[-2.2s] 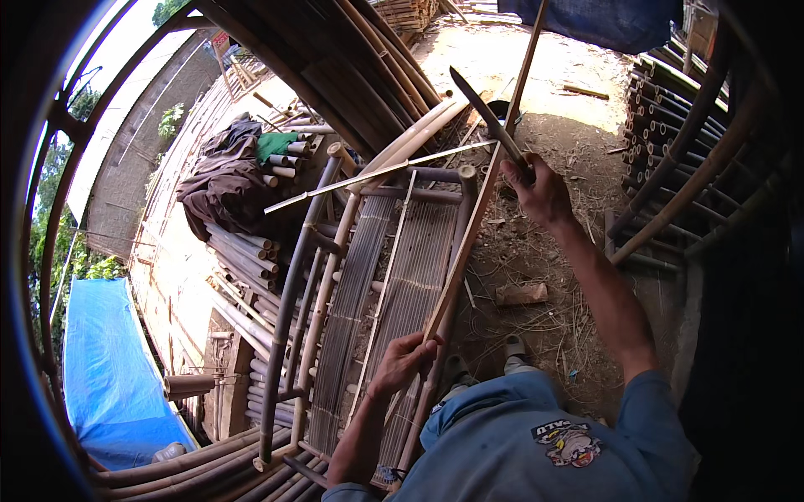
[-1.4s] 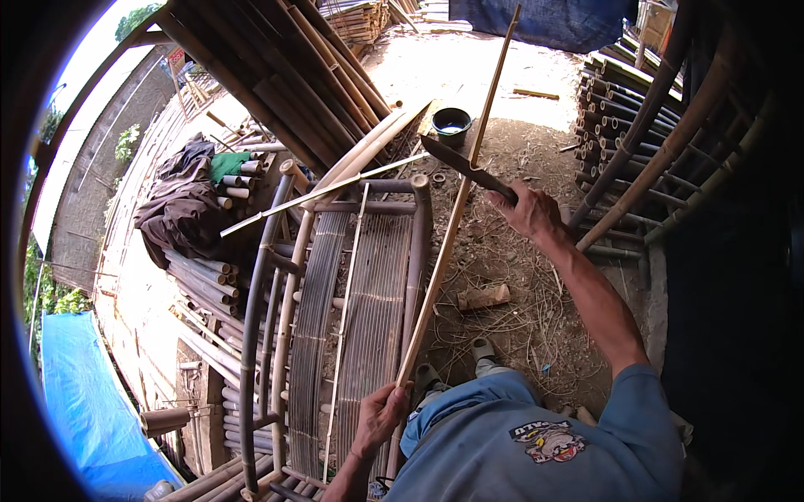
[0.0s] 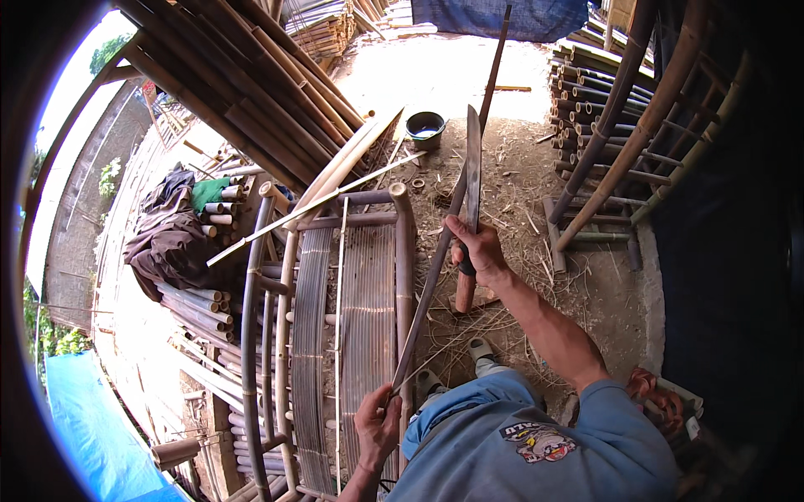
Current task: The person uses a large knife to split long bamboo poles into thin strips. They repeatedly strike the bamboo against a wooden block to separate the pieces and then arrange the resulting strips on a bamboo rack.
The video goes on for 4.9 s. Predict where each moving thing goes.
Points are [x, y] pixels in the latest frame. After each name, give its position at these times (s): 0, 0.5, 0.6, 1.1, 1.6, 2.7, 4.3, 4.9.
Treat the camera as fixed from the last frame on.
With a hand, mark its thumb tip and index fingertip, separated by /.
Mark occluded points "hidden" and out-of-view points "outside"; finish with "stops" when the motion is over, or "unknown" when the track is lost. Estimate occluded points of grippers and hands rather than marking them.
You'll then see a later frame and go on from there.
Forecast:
large machete knife: [471, 207] [425, 310] [427, 288] [462, 225] [517, 155] [438, 264] [424, 248] [497, 130]
long thin bamboo strip: [446, 238] [411, 224] [411, 220] [441, 232] [474, 226] [424, 242] [417, 223] [458, 233]
left hand: [394, 395]/[391, 385] [405, 334]/[410, 332] [404, 340]/[406, 336] [385, 405]/[388, 406] [378, 425]/[377, 427] [434, 351]/[413, 319] [408, 314]/[422, 303] [412, 389]/[425, 373]
right hand: [451, 219]/[448, 230] [429, 325]/[454, 303] [431, 298]/[457, 284] [472, 238]/[493, 233] [526, 166]/[542, 170] [442, 287]/[464, 279] [438, 293]/[459, 276] [510, 159]/[525, 176]

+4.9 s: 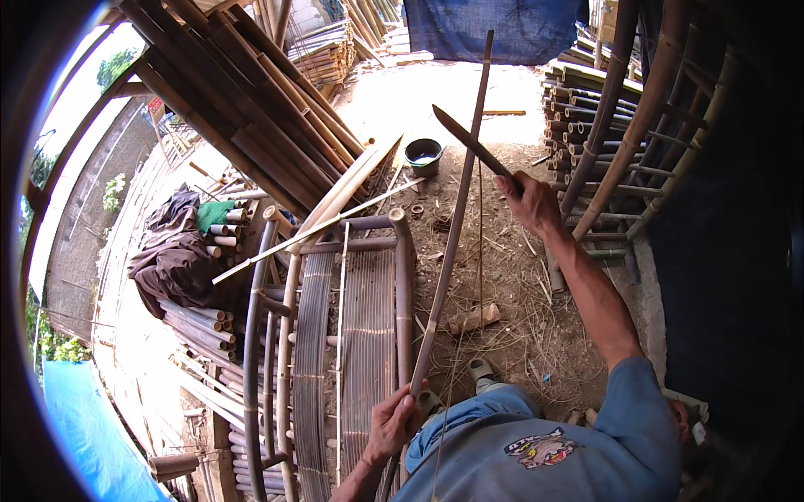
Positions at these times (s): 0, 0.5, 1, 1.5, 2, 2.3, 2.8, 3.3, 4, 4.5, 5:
large machete knife: [484, 154] [548, 113] [529, 186] [444, 264] [450, 247] [497, 184] [553, 130] [456, 249] [496, 207] [545, 135] [423, 311]
long thin bamboo strip: [450, 251] [476, 270] [473, 260] [421, 291] [417, 299] [449, 289] [464, 298] [436, 277] [458, 281] [429, 291] [414, 298]
left hand: [409, 396]/[421, 383] [374, 461]/[385, 471] [409, 421]/[413, 439] [423, 341]/[430, 333] [408, 376]/[407, 365] [393, 438]/[391, 428] [382, 464]/[384, 460] [410, 386]/[412, 372] [385, 444]/[388, 431] [387, 437]/[389, 420] [413, 330]/[419, 328]
right hand: [496, 180]/[513, 196] [565, 133]/[573, 143] [522, 198]/[522, 207] [451, 283]/[472, 274] [458, 268]/[476, 265] [507, 201]/[522, 208] [559, 148]/[571, 166] [476, 268]/[488, 262] [517, 211]/[524, 220] [556, 159]/[565, 183] [429, 323]/[452, 307]

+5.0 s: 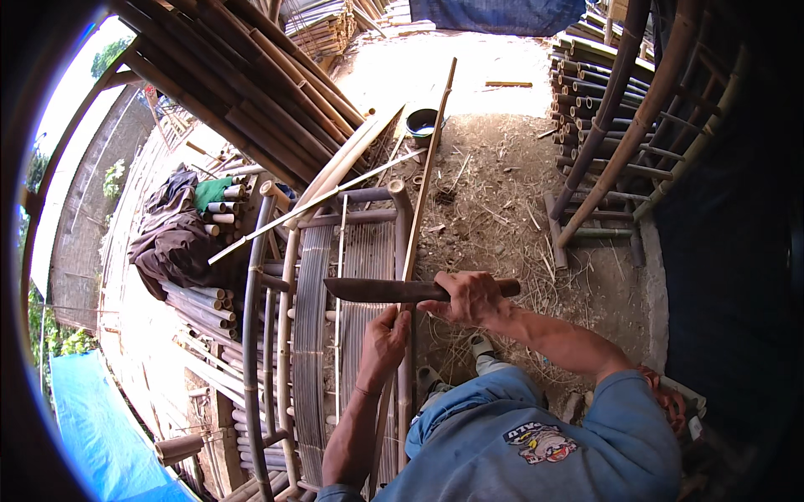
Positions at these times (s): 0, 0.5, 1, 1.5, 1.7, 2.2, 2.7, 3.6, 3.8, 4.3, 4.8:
large machete knife: [417, 291] [488, 181] [497, 179] [431, 287] [468, 228] [492, 198] [430, 288] [495, 172] [439, 308] [501, 179] [482, 223]
long thin bamboo strip: [407, 276] [443, 288] [446, 281] [421, 289] [432, 290] [457, 291] [421, 313] [412, 348] [409, 342] [424, 336] [458, 308]
left hand: [406, 311]/[413, 308] [402, 411]/[406, 402] [386, 423]/[390, 417] [407, 347]/[417, 362] [407, 381]/[413, 393] [406, 414]/[419, 417] [419, 332]/[428, 347] [403, 395]/[412, 409] [404, 377]/[409, 383] [406, 398]/[419, 413] [444, 368]/[453, 387]
right hand: [422, 304]/[448, 286] [497, 203]/[518, 206] [500, 204]/[519, 209] [433, 308]/[459, 290] [472, 244]/[496, 241] [476, 213]/[478, 229] [439, 286]/[459, 264] [504, 197]/[515, 209] [447, 310]/[467, 293] [513, 208]/[524, 216] [497, 226]/[508, 219]

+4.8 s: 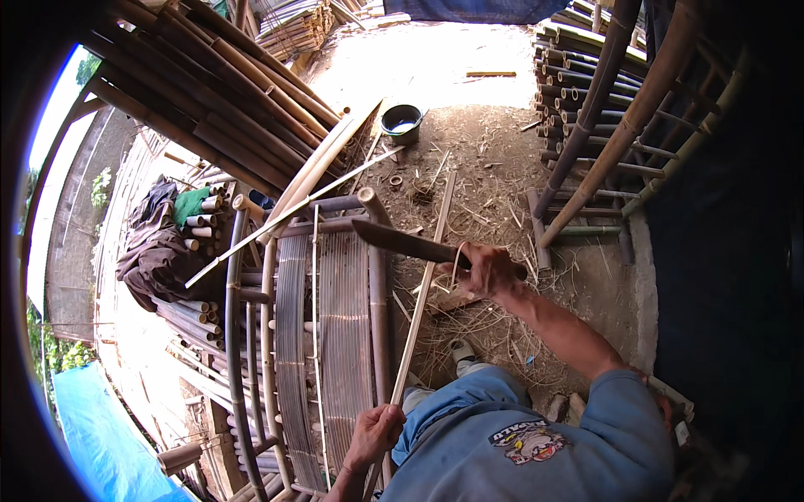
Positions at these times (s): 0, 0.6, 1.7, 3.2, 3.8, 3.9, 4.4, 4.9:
large machete knife: [437, 252] [443, 167] [300, 176] [322, 227] [307, 240] [308, 257] [288, 273] [289, 272]
long thin bamboo strip: [410, 345] [349, 371] [275, 329] [289, 321] [296, 332] [299, 332] [271, 327] [271, 326]
left hand: [394, 406]/[405, 422] [343, 369]/[347, 366] [274, 323]/[282, 338] [285, 320]/[292, 336] [293, 328]/[299, 343] [296, 328]/[301, 343] [269, 323]/[274, 340] [269, 323]/[275, 340]
right hand: [451, 257]/[467, 244] [420, 166]/[423, 172] [294, 190]/[302, 195] [331, 220]/[330, 217] [320, 243]/[309, 226] [323, 260]/[308, 249] [299, 279]/[291, 274] [300, 277]/[292, 271]

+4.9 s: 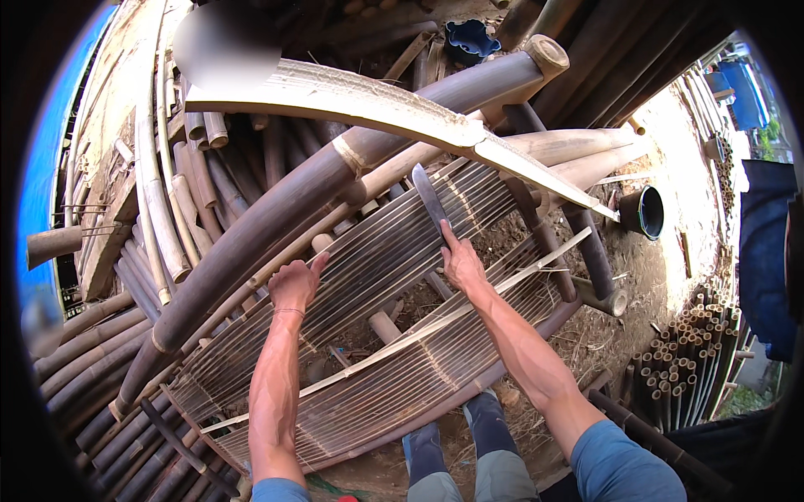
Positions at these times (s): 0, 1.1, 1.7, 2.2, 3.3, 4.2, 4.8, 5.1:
large machete knife: [438, 216] [543, 346] [590, 307] [534, 326] outside outside outside [506, 475]
long thin bamboo strip: [397, 345] [432, 338] [633, 238] hidden hidden outside outside outside
left hand: [323, 255]/[301, 279] [414, 353]/[399, 345] outside unknown
right hand: [446, 250]/[445, 221] [545, 378]/[564, 353] [583, 333]/[591, 318] [538, 354]/[537, 337] outside outside outside [494, 489]/[494, 489]

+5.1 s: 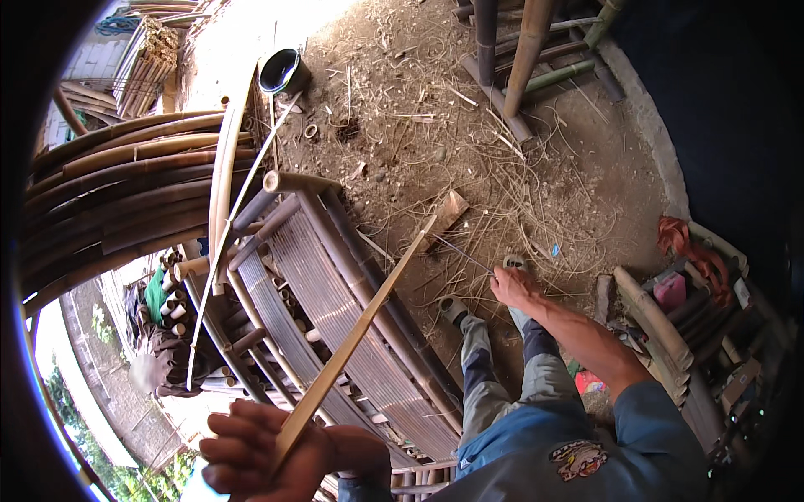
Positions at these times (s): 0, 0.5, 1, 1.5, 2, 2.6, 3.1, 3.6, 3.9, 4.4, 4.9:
large machete knife: [475, 262] [426, 240] [402, 264] [418, 235] [458, 239] [441, 247] [330, 389] [327, 472] [297, 449] [247, 308] [233, 166]
long thin bamboo strip: [349, 344] [396, 263] [391, 264] [394, 254] [389, 256] [399, 377] [368, 438] [305, 443] [281, 427] [298, 382] [315, 346]
left hand: outside/[254, 470] [333, 359]/[346, 337] [322, 359]/[339, 337] [327, 325]/[333, 333] [305, 361]/[321, 333] [366, 472]/[385, 450] [390, 471]/[404, 456] [337, 469]/[337, 454] [339, 469]/[338, 458] [385, 482]/[384, 480] [393, 491]/[389, 485]
right hand: [492, 282]/[499, 279] [443, 255]/[450, 256] [427, 264]/[436, 264] [438, 242]/[444, 243] [472, 251]/[477, 251] [419, 260]/[425, 274] [338, 417]/[358, 396] [341, 484]/[341, 456] [311, 467]/[313, 426] [264, 342]/[305, 289] [248, 199]/[296, 148]

